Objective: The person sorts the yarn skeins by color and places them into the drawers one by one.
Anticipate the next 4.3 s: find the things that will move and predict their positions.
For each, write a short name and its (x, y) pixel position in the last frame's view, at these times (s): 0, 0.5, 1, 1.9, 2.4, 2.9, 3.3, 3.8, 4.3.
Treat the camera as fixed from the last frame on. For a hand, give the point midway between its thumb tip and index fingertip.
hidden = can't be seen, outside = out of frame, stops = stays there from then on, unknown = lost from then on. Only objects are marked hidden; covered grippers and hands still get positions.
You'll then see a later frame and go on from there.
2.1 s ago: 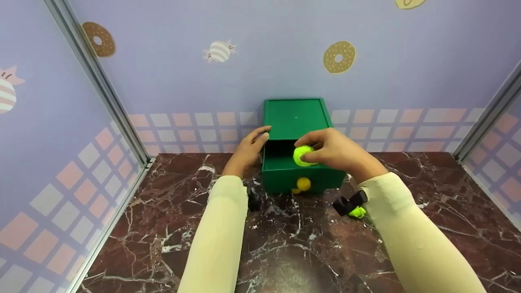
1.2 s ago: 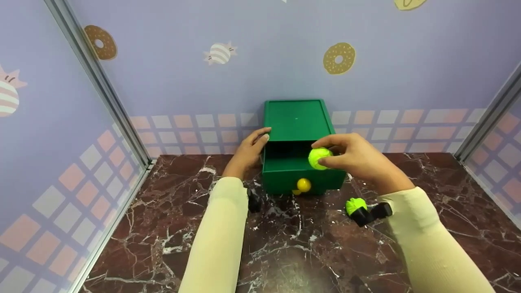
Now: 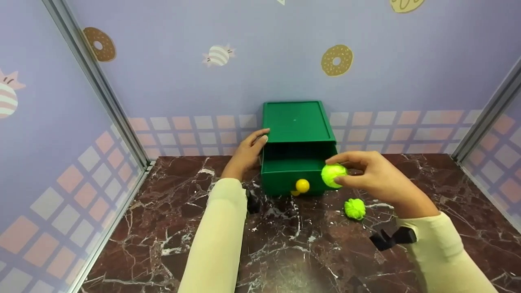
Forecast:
round neon green yarn ball: (334, 175) (339, 189) (341, 199) (340, 215) (339, 222) (339, 227) (341, 228) (341, 228) (337, 226)
right hand: (327, 169) (333, 182) (335, 192) (333, 209) (332, 217) (332, 222) (332, 224) (332, 223) (334, 219)

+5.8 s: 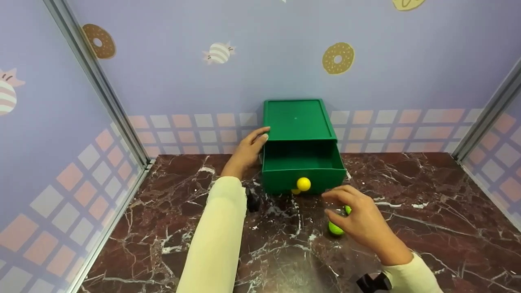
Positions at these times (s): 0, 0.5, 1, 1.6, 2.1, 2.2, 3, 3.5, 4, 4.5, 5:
green top drawer with yellow knob: (303, 171) (303, 171) (303, 171) (303, 172) (302, 170) (302, 169) (302, 162) (301, 157) (301, 154) stops
right hand: (320, 202) (311, 190) (301, 185) (298, 183) (296, 181) (295, 180) (296, 168) (294, 160) (295, 154) stops

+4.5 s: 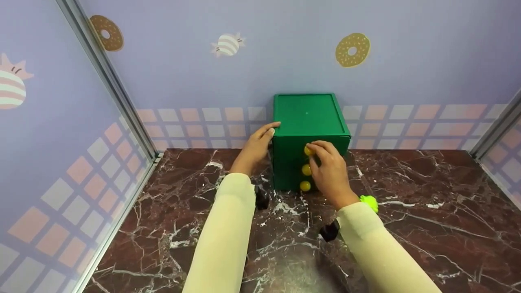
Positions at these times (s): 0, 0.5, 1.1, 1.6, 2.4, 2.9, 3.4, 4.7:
green middle drawer with yellow knob: (307, 168) (307, 168) (307, 168) (307, 168) (308, 168) (308, 169) (309, 172) (311, 187)
left hand: (274, 123) (275, 123) (286, 127) stops
right hand: (305, 147) (306, 147) (306, 147) (313, 153) (302, 165) (300, 166) (302, 172) (303, 195)

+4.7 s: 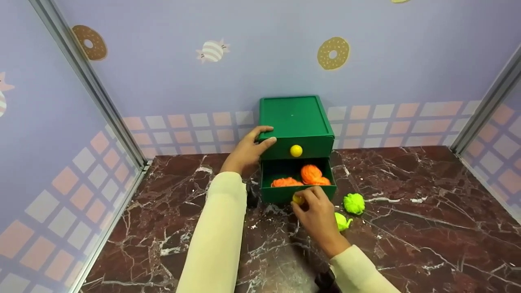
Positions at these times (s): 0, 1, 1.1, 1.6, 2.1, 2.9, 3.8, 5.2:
bunch of orange yarn skeins: (314, 177) (314, 177) (314, 177) (314, 177) (314, 177) (314, 177) (298, 175) (298, 172)
right hand: (291, 196) (293, 201) (294, 200) (297, 194) (298, 182) (300, 167) (300, 172) (298, 167)

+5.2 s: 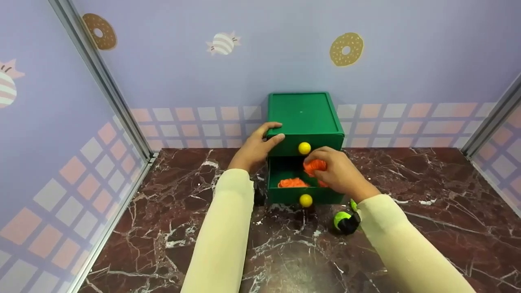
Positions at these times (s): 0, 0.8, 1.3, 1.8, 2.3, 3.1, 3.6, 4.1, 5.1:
bunch of orange yarn skeins: (318, 171) (328, 165) (343, 170) (357, 180) (367, 194) (366, 212) (365, 217) stops
right hand: (306, 165) (315, 157) (332, 162) (346, 172) (354, 185) (354, 202) (351, 206) (348, 210) (351, 205)

